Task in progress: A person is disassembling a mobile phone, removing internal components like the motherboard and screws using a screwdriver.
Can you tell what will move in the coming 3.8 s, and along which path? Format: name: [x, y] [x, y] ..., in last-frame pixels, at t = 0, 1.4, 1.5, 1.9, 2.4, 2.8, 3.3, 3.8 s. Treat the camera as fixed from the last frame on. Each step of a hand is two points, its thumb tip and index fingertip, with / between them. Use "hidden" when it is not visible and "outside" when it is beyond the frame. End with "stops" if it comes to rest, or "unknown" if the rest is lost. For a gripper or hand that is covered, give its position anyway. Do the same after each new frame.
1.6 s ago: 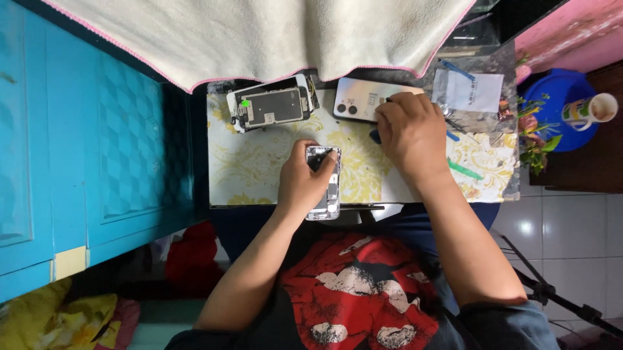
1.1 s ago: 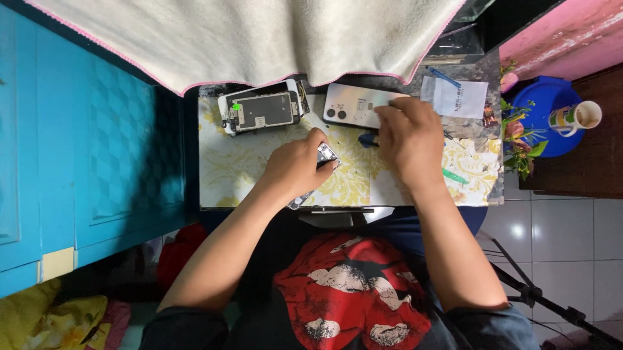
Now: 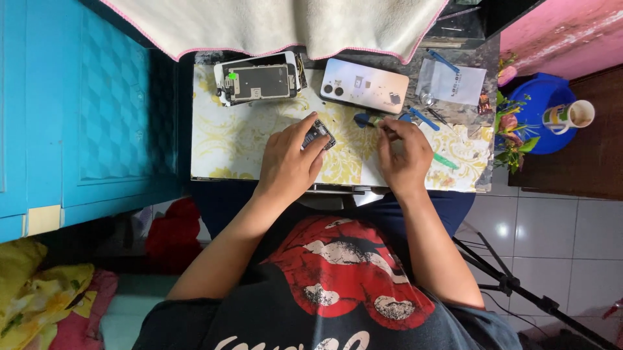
small black precision screwdriver: [380, 127] [366, 133] [366, 134] [366, 139] [367, 140] [366, 141] [367, 141] [399, 121]
left hand: [321, 149]/[324, 139] [326, 143]/[335, 122] [328, 133]/[331, 112] [328, 104]/[326, 86] [331, 102]/[329, 84] [333, 101]/[331, 86] [332, 79]/[329, 80] [338, 128]/[338, 126]
right hand: [382, 129]/[386, 122] [362, 140]/[372, 133] [359, 140]/[370, 135] [360, 142]/[366, 136] [362, 141]/[365, 136] [361, 141]/[365, 136] [362, 142]/[366, 136] [401, 127]/[426, 112]

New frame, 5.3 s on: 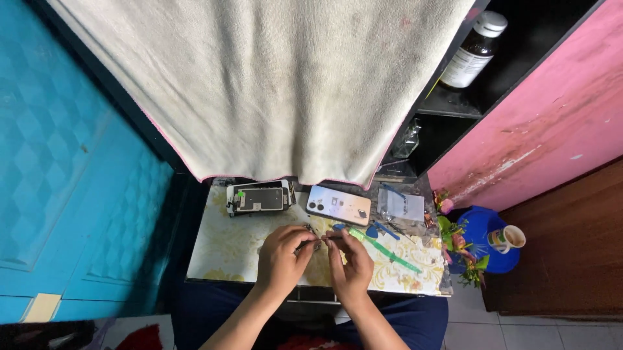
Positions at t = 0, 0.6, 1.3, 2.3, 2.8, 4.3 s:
small black precision screwdriver: [336, 239] [334, 238] [343, 231] [352, 226] [348, 230] [315, 235]
left hand: [312, 241]/[313, 239] [313, 242]/[314, 239] [320, 236]/[323, 231] [304, 247]/[296, 224] [307, 242]/[303, 225] [305, 243]/[303, 221]
right hand: [331, 247]/[342, 230] [329, 245]/[341, 228] [337, 236]/[353, 222] [347, 232]/[366, 220] [342, 235]/[361, 223] [313, 242]/[328, 226]

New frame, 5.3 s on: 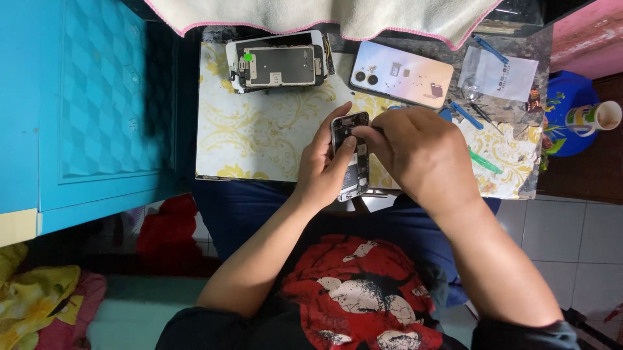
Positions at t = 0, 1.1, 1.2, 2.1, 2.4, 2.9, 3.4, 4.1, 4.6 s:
opened phone body with exposed internals: [350, 157] [351, 159] [351, 158] [353, 160] [350, 164] [340, 153] [358, 142] stops
small black precision screwdriver: [373, 128] [362, 130] [362, 129] [365, 122] [412, 122] [419, 143] [430, 140] [439, 144] [440, 144]
left hand: [350, 140]/[347, 105] [352, 142]/[349, 108] [350, 140]/[347, 106] [352, 139]/[349, 103] [345, 134]/[353, 113] [341, 126]/[348, 122] [374, 156]/[363, 110] [372, 82]/[374, 75] [365, 85]/[367, 78]
right hand: [364, 122]/[381, 127] [373, 127]/[383, 136] [373, 126]/[386, 142] [377, 122]/[394, 126] [422, 131]/[418, 131] [413, 141]/[416, 140] [426, 139]/[430, 138] [435, 142]/[437, 137] [439, 143]/[439, 139]

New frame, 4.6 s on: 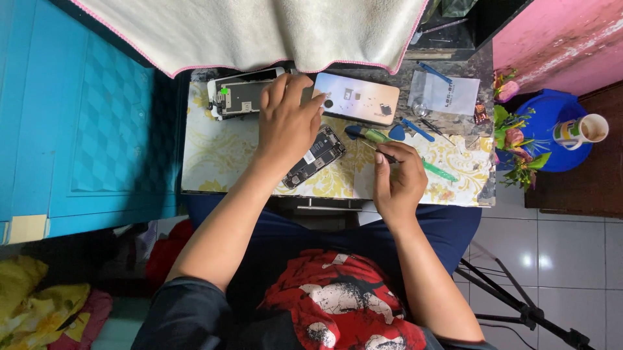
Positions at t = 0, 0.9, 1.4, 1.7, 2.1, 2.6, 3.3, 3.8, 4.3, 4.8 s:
small black precision screwdriver: [382, 153] [383, 151] [389, 151] [372, 156] [365, 153] [358, 141] [370, 130] [370, 139] [358, 131] [356, 133]
left hand: [318, 107]/[319, 102] [320, 96]/[316, 95] [338, 154]/[336, 151] [334, 152]/[334, 148] [330, 150]/[330, 147] [322, 141]/[322, 139] [320, 150]/[315, 131] [323, 164]/[328, 149] [326, 164]/[338, 148] [327, 166]/[338, 147]
right hand: [380, 152]/[381, 148] [385, 155]/[386, 142] [381, 155]/[420, 141] [366, 158]/[401, 149] [357, 156]/[389, 149] [351, 147]/[378, 135] [364, 135]/[392, 122] [362, 147]/[381, 131] [354, 138]/[367, 119] [354, 140]/[365, 120]

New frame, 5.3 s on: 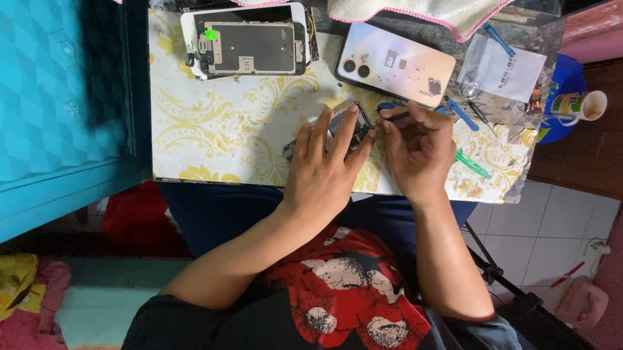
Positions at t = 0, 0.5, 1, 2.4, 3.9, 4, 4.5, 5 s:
opened phone body with exposed internals: [329, 136] [330, 136] [330, 137] [329, 136] [349, 129] stops
small black precision screwdriver: [393, 118] [388, 124] [389, 124] [390, 123] [409, 123] [411, 123] [402, 125] [403, 131]
left hand: [349, 154]/[372, 135] [350, 153]/[372, 136] [349, 153]/[372, 136] [350, 153]/[374, 135] [383, 143]/[384, 129] [387, 144]/[386, 130] [384, 141]/[383, 131] [375, 138]/[377, 136]
right hand: [388, 125]/[411, 106] [385, 128]/[401, 115] [387, 128]/[404, 115] [390, 128]/[409, 115] [403, 129]/[440, 114] [399, 130]/[437, 115] [393, 132]/[428, 118] [394, 138]/[431, 127]

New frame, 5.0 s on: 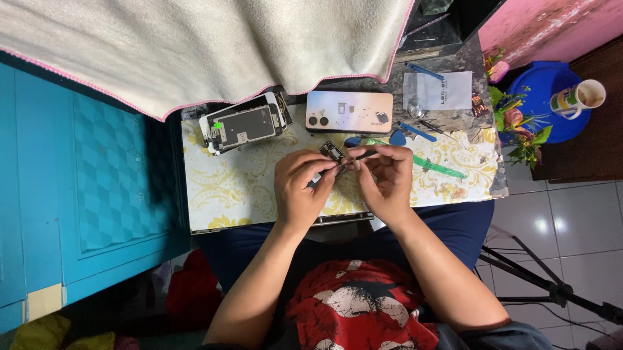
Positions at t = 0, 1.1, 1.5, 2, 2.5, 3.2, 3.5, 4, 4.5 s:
small black precision screwdriver: [360, 157] [353, 162] [353, 161] [356, 160] [354, 147] [351, 153] [350, 152] [349, 154] [341, 155]
left hand: [335, 165]/[334, 163] [333, 165]/[333, 166] [332, 164]/[333, 165] [333, 164]/[327, 152] [331, 183]/[340, 169] [334, 184]/[341, 169] stops
right hand: [357, 164]/[379, 148] [353, 168]/[373, 154] [351, 169]/[369, 155] [353, 166]/[372, 152] [355, 152]/[363, 138] [350, 158]/[353, 146] [351, 158]/[352, 145] [349, 159]/[350, 148] [346, 152]/[341, 150]

